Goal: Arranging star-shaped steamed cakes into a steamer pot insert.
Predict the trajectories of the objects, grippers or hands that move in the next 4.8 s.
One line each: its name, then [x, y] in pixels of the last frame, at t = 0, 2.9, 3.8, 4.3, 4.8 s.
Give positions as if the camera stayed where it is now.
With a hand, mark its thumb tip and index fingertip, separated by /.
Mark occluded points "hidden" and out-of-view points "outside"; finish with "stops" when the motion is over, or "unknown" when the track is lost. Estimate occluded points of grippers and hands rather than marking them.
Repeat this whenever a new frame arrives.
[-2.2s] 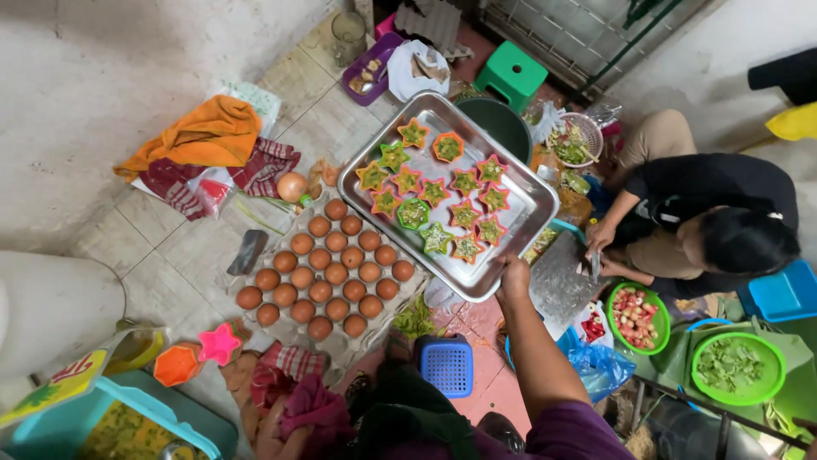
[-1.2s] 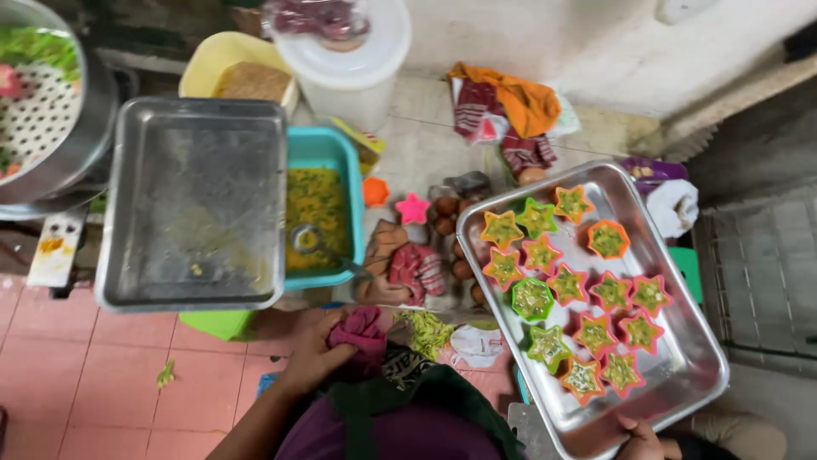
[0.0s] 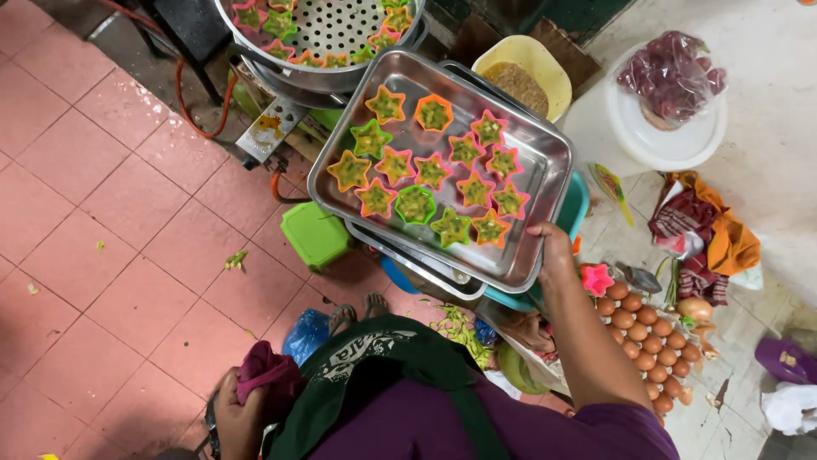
magenta cloth: [267, 374] [37, 211] outside hidden hidden
orange star mold: [386, 105] [374, 72] [301, 40] [298, 46] [298, 46]
orange octagonal mold: [434, 114] [415, 102] stops
pink star mold: [466, 149] hidden [433, 124] stops
pink star mold: [489, 129] hidden [472, 127] stops
pink star mold: [503, 162] hidden [428, 56] stops
pink star mold: [475, 189] [464, 203] stops
left hand: [260, 389]/[260, 380] [39, 196]/[24, 217] outside unknown
right hand: [536, 231]/[526, 228] [344, 59]/[355, 20] [291, 12]/outside [307, 25]/outside [395, 118]/[428, 77]

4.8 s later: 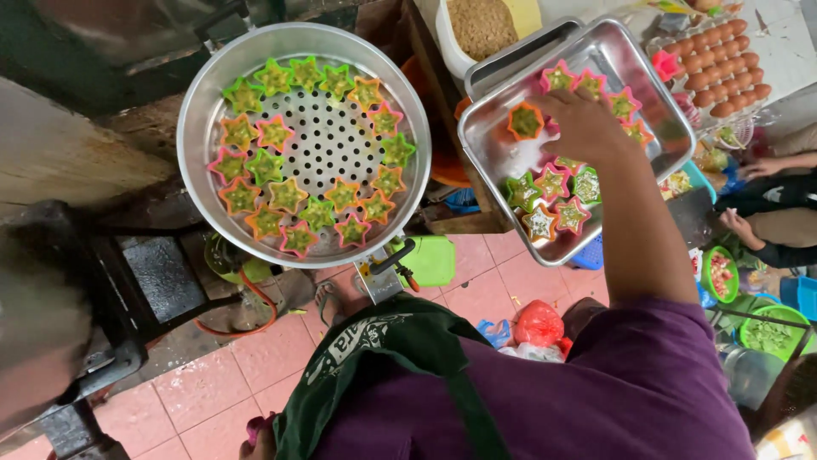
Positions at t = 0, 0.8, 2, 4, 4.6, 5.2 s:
magenta cloth: hidden [273, 443] outside [257, 425] [267, 427] [272, 430]
orange octagonal mold: [525, 121] [470, 116] [308, 164] [315, 173] stops
pink star mold: [562, 113] [562, 113] [562, 113] [562, 113] [562, 113] [465, 114]
right hand: [552, 147]/[531, 95] [480, 144]/[456, 94] [331, 169]/[291, 159] [573, 124]/[591, 97] [561, 131]/[581, 100] [475, 135]/[478, 93]

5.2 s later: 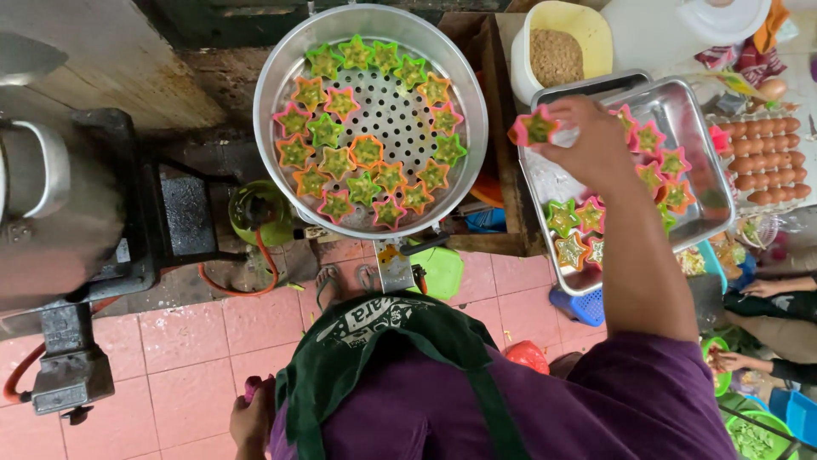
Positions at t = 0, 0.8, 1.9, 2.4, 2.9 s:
magenta cloth: [255, 387] [263, 428] hidden hidden hidden
pink star mold: [535, 128] [410, 143] [418, 156] stops
left hand: [263, 386]/[263, 404] [271, 421]/[271, 439] unknown
right hand: [539, 150]/[554, 111] [426, 152]/[409, 131] [447, 150]/[438, 130] [637, 202]/[649, 192] [610, 187]/[638, 191]

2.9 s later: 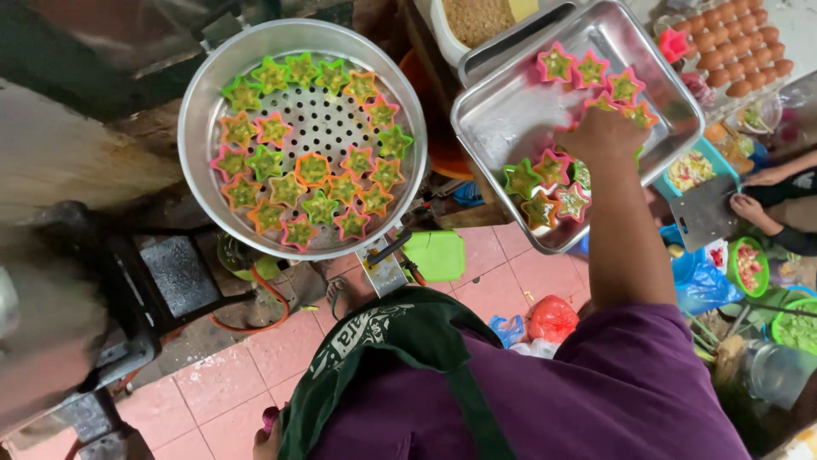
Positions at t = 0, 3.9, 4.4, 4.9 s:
magenta cloth: hidden [294, 421] [288, 423] [291, 444]
pink star mold: [568, 135] [296, 101] stops
pink star mold: [555, 64] [554, 72] [476, 91] [346, 169]
right hand: [556, 135]/[589, 129] [556, 92]/[560, 51] [487, 109]/[471, 64] [362, 180]/[334, 163]

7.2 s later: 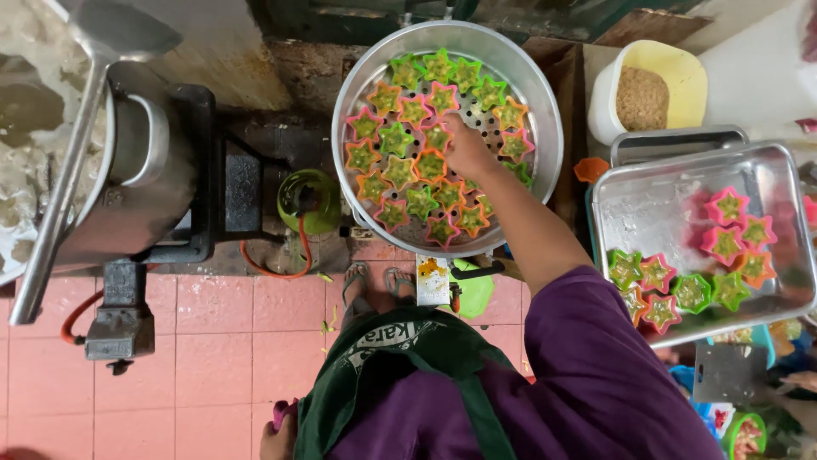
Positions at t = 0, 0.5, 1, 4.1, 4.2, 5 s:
magenta cloth: [283, 413] [290, 385] [297, 357] hidden [283, 364] [288, 367]
pink star mold: [728, 206] [728, 206] [736, 197] [466, 110] stops
pink star mold: [725, 244] [725, 244] [725, 244] [729, 233] [726, 232] [619, 148]
right hand: [456, 153]/[442, 121] [712, 195]/[738, 168] [717, 210]/[737, 186] [710, 235]/[745, 240] [707, 236]/[744, 238] [604, 163]/[642, 141]

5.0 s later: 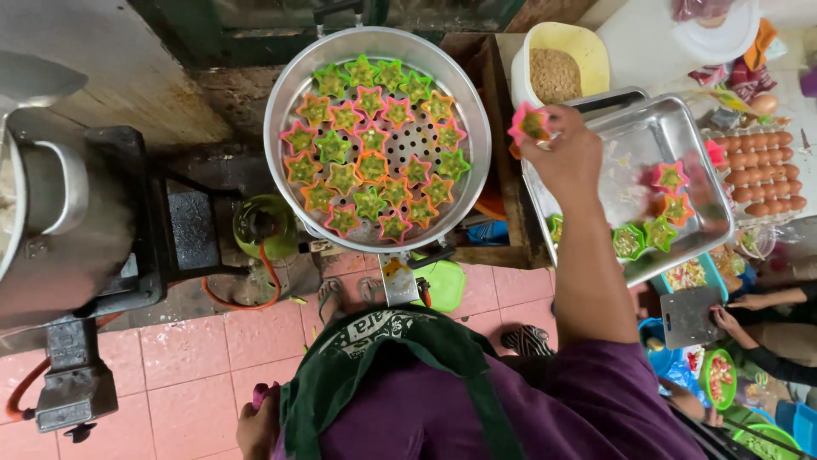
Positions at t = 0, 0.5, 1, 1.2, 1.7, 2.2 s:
magenta cloth: [264, 395] [257, 425] stops
pink star mold: [530, 124] [417, 120] [404, 131] [409, 138] [401, 142] [397, 145]
left hand: [272, 389]/[271, 413] [266, 418]/[271, 440] stops
right hand: [521, 140]/[549, 115] [409, 134]/[418, 111] [406, 145]/[413, 118] [415, 154]/[416, 126] [415, 157]/[404, 130] [414, 158]/[400, 134]

